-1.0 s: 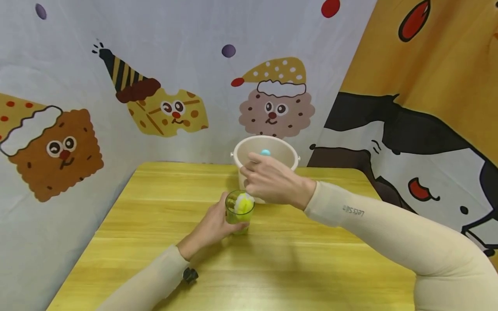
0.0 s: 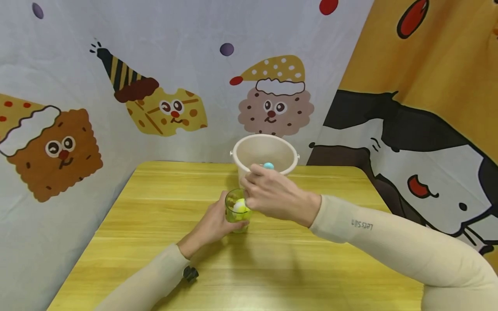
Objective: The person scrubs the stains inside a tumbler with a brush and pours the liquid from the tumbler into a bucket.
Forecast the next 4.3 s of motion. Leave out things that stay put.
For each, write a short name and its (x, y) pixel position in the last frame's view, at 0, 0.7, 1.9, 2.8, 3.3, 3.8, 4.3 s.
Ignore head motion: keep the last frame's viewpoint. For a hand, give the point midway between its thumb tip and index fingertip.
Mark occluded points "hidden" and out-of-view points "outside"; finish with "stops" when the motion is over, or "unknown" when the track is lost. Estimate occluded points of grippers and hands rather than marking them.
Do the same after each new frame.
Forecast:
yellow and white sponge brush with blue handle: (247, 196) (242, 192) (245, 185) (252, 188) (253, 192) (250, 195) (247, 193)
right hand: (255, 190) (242, 191) (248, 177) (259, 179) (258, 184) (255, 186) (252, 185)

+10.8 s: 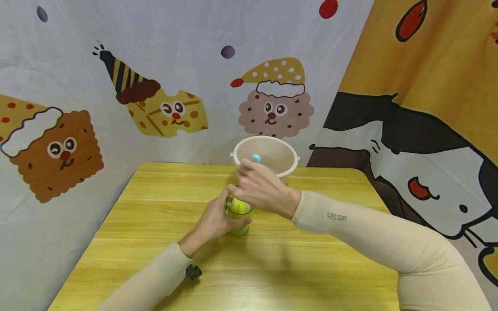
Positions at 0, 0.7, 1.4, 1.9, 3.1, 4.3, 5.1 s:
right hand: (244, 187) (243, 190) (246, 191) (242, 189) (250, 187) (255, 195) (253, 188)

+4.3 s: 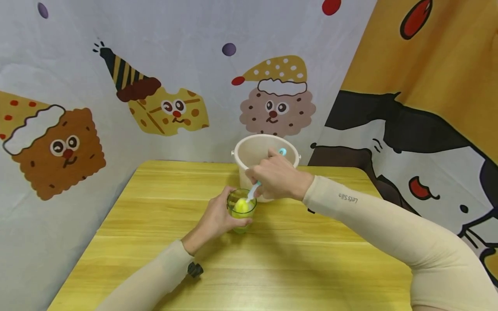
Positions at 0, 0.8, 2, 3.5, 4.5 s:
yellow and white sponge brush with blue handle: (254, 189) (252, 190) (245, 191) (246, 189) (243, 193)
right hand: (256, 194) (253, 187) (245, 186) (247, 192) (244, 188)

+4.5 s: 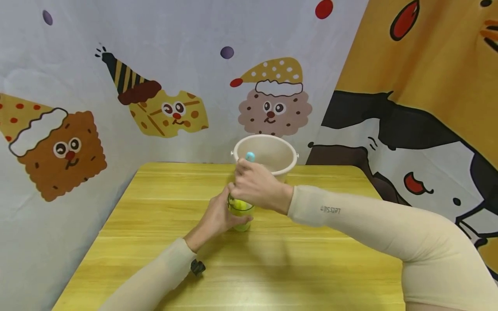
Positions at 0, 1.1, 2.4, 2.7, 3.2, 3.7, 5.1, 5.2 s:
yellow and white sponge brush with blue handle: (243, 191) (246, 187) (245, 185) (249, 184) (252, 187) (258, 185) (286, 187) (289, 189)
right hand: (243, 186) (247, 188) (249, 178) (253, 177) (256, 183) (261, 182) (302, 189) (304, 191)

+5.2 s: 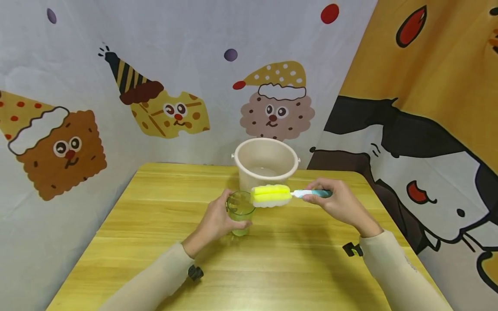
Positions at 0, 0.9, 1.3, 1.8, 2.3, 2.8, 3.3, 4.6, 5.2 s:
yellow and white sponge brush with blue handle: (290, 194) (300, 208) (300, 212) stops
right hand: (306, 197) (316, 213) (315, 217) (316, 220) (316, 218) (311, 205) (307, 182) (288, 152) (286, 150)

